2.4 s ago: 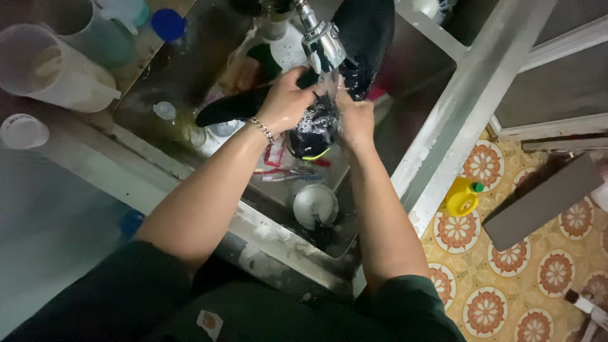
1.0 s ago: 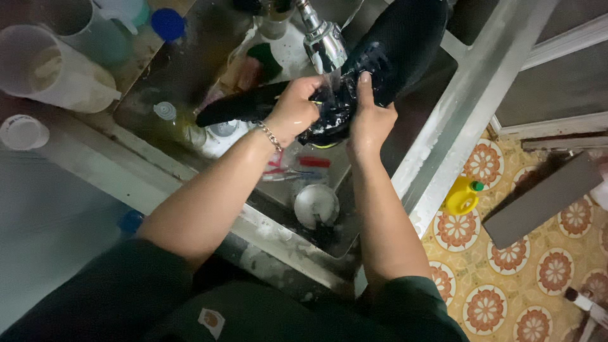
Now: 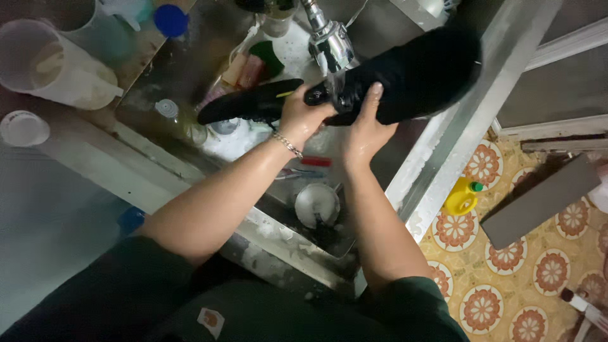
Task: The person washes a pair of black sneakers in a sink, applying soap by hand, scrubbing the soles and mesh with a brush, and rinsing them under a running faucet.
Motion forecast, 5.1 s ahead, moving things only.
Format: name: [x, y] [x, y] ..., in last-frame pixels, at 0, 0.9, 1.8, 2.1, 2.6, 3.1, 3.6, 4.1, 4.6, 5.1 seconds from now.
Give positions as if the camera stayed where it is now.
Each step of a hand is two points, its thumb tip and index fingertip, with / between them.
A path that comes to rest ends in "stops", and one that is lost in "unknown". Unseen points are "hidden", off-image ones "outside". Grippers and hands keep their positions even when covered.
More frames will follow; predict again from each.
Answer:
black sneaker with yellow heel trim: [394, 82] [409, 79] [334, 105] [320, 126] [325, 121] [337, 96] [334, 87] [333, 87] [322, 116] [349, 100]
left hand: [334, 112]/[327, 94] [324, 105]/[327, 97] [327, 73]/[326, 71] [343, 86]/[338, 75] [333, 78]/[330, 75] [344, 89]/[328, 70] [338, 82]/[314, 57] [342, 85]/[318, 62] [336, 88]/[326, 100] [348, 81]/[345, 78]
right hand: [374, 78]/[393, 91] [386, 75]/[407, 84] [332, 105]/[346, 98] [315, 130]/[330, 123] [329, 121]/[334, 113] [337, 107]/[344, 94] [311, 122]/[324, 105] [312, 125]/[318, 115] [320, 98]/[317, 114] [338, 89]/[345, 101]

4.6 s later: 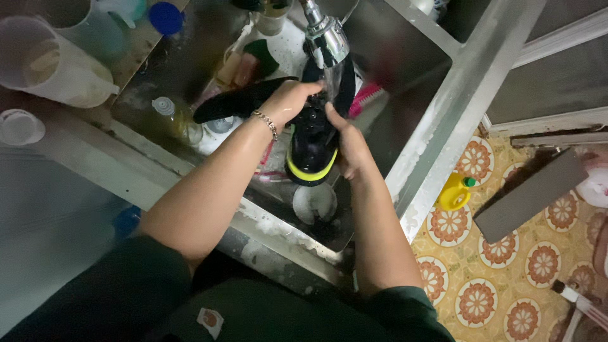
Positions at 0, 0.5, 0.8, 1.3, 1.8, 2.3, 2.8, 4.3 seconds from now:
black sneaker with yellow heel trim: [319, 112] [346, 96] [341, 93] [337, 98] [336, 94] [330, 91] [335, 83] [359, 89]
left hand: [333, 85]/[323, 97] [345, 77]/[342, 75] [341, 79]/[335, 74] [326, 106]/[333, 77] [316, 106]/[331, 72] [307, 95]/[327, 72] [311, 99]/[331, 54] [320, 119]/[326, 106]
right hand: [318, 94]/[315, 111] [336, 85]/[342, 98] [328, 92]/[335, 98] [335, 93]/[327, 114] [326, 93]/[325, 103] [343, 101]/[325, 103] [345, 99]/[331, 96] [347, 87]/[353, 101]

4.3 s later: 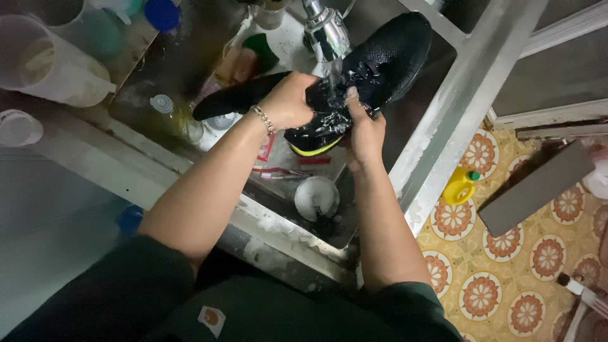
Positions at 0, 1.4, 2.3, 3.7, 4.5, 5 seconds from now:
black sneaker with yellow heel trim: [359, 84] [421, 81] [344, 97] [405, 96] [329, 118] [318, 124]
left hand: [319, 115]/[325, 102] [334, 104]/[331, 114] [310, 90]/[295, 105] [325, 105]/[332, 103] [321, 64]/[330, 59] [326, 69]/[332, 55]
right hand: [347, 81]/[352, 96] [404, 66]/[408, 83] [368, 79]/[331, 96] [392, 127]/[413, 122] [364, 115]/[344, 101] [353, 112]/[314, 104]

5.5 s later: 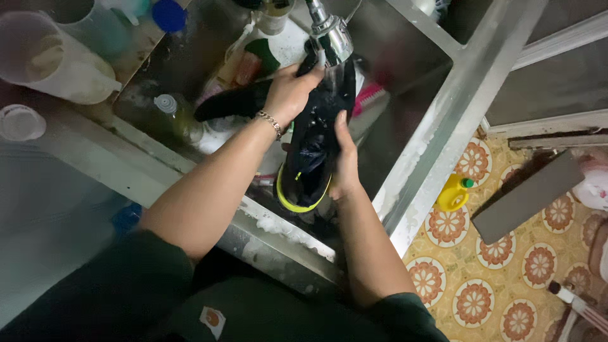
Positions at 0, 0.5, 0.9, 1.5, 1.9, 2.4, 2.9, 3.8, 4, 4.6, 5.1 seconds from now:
black sneaker with yellow heel trim: [319, 123] [318, 122] [324, 115] [325, 107] [327, 105] [325, 109] [312, 124] [333, 101] [333, 96] [353, 82] [359, 80]
left hand: [324, 63]/[323, 71] [322, 63]/[310, 79] [330, 81]/[319, 63] [332, 74]/[325, 45] [331, 69]/[325, 44] [322, 78]/[327, 48] [324, 70]/[315, 70] [346, 79]/[330, 82] [338, 84]/[328, 88] [361, 108]/[332, 86] [343, 105]/[333, 106]
right hand: [343, 113]/[313, 105] [309, 129]/[317, 113] [316, 119]/[330, 106] [332, 101]/[330, 93] [327, 102]/[327, 99] [326, 104]/[329, 100] [312, 118]/[316, 112] [325, 95]/[338, 97] [328, 91]/[339, 95] [351, 82]/[363, 87] [355, 69]/[386, 88]

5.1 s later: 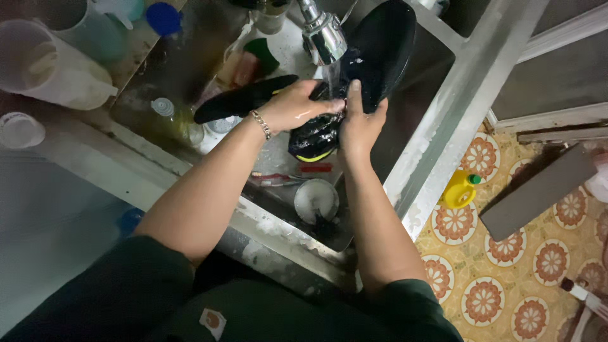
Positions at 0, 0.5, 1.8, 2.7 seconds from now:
black sneaker with yellow heel trim: [357, 78] [359, 75] [403, 77] [343, 135]
left hand: [341, 104]/[332, 106] [343, 99]/[334, 97] [320, 93]/[327, 88] [312, 89]/[326, 57]
right hand: [352, 67]/[385, 86] [352, 69]/[385, 85] [392, 78]/[416, 86] [342, 197]/[378, 152]

